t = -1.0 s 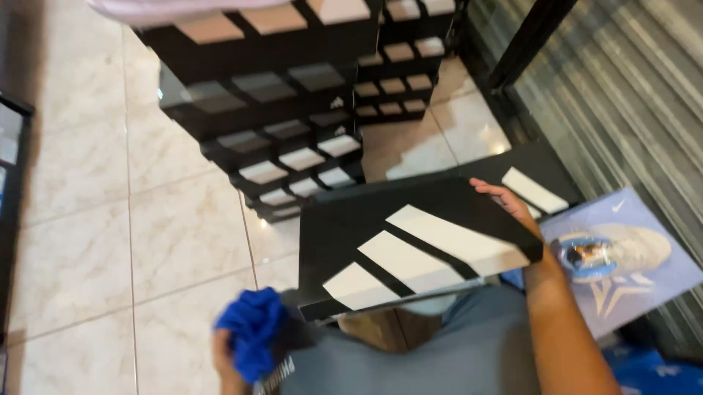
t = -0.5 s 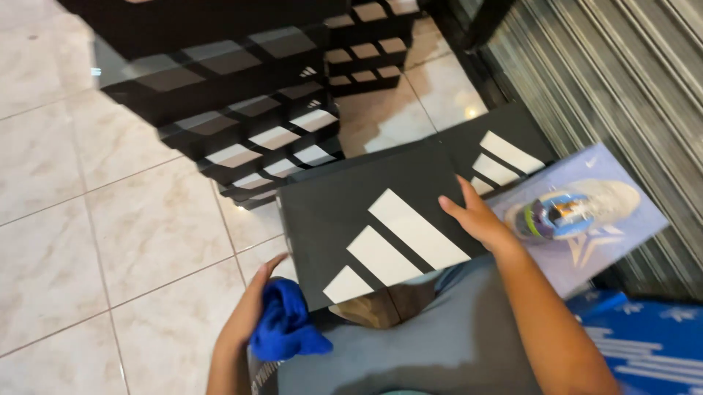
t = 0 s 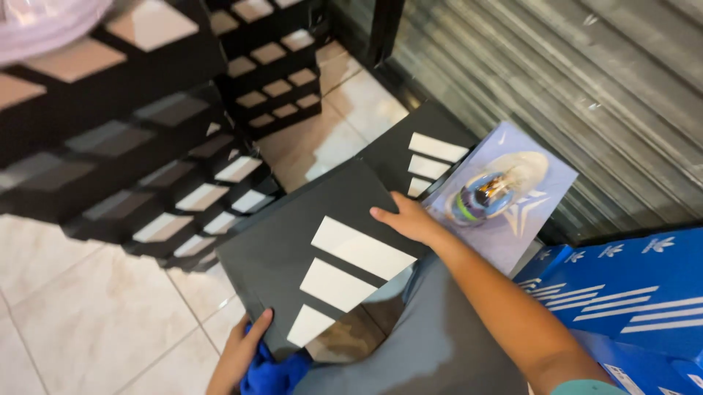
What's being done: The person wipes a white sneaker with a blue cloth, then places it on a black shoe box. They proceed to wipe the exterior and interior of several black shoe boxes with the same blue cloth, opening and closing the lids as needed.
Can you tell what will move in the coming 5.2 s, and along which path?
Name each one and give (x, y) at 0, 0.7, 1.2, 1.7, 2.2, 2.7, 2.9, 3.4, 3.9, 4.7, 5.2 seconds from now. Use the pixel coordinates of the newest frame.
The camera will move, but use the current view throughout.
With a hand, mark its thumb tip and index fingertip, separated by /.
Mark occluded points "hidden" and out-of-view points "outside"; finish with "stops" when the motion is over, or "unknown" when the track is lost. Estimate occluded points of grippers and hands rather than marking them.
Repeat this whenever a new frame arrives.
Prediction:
black shoe box with white stripes: (319, 258) (404, 111) (445, 100) (427, 109) (430, 109) (429, 113) (432, 112) (438, 130) (451, 127) (405, 95) (405, 95)
blue cloth: (272, 371) (360, 240) (432, 194) (435, 183) (431, 179) (427, 180) (432, 175) (438, 159) (367, 198) (360, 195) (352, 168)
left hand: (267, 313)/(267, 314) (351, 184)/(345, 180) (430, 147)/(397, 151) (420, 151)/(390, 158) (410, 149)/(383, 147) (407, 151)/(380, 148) (414, 148)/(382, 139) (421, 142)/(410, 122) (352, 193)/(350, 182) (302, 222)/(280, 216) (297, 227)/(277, 221)
right hand: (376, 212)/(384, 205) (460, 26)/(462, 39) (471, 44)/(480, 48) (446, 63)/(457, 61) (455, 67)/(469, 66) (459, 73)/(473, 73) (462, 72)/(477, 72) (466, 82)/(478, 78) (476, 76)/(485, 70) (369, 229)/(346, 204) (346, 191)/(333, 176)

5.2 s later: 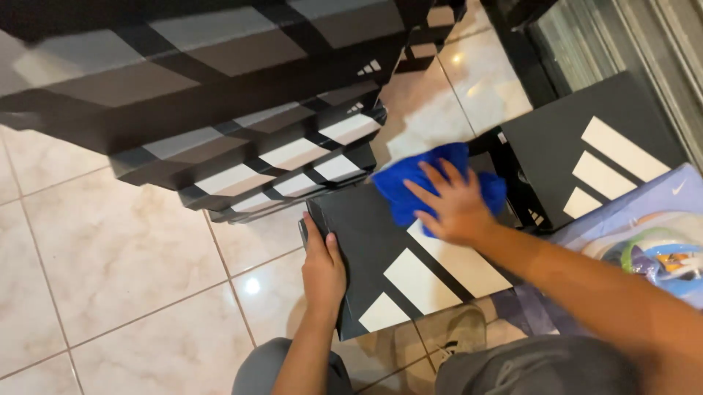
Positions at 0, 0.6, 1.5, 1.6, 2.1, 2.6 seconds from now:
blue cloth: (434, 187) (428, 192) (384, 275) (408, 280) (414, 281) (404, 294)
right hand: (412, 213)/(402, 184) (384, 195)/(405, 193) (362, 285)/(352, 263) (395, 277)/(382, 265) (420, 287)/(391, 271) (398, 308)/(378, 283)

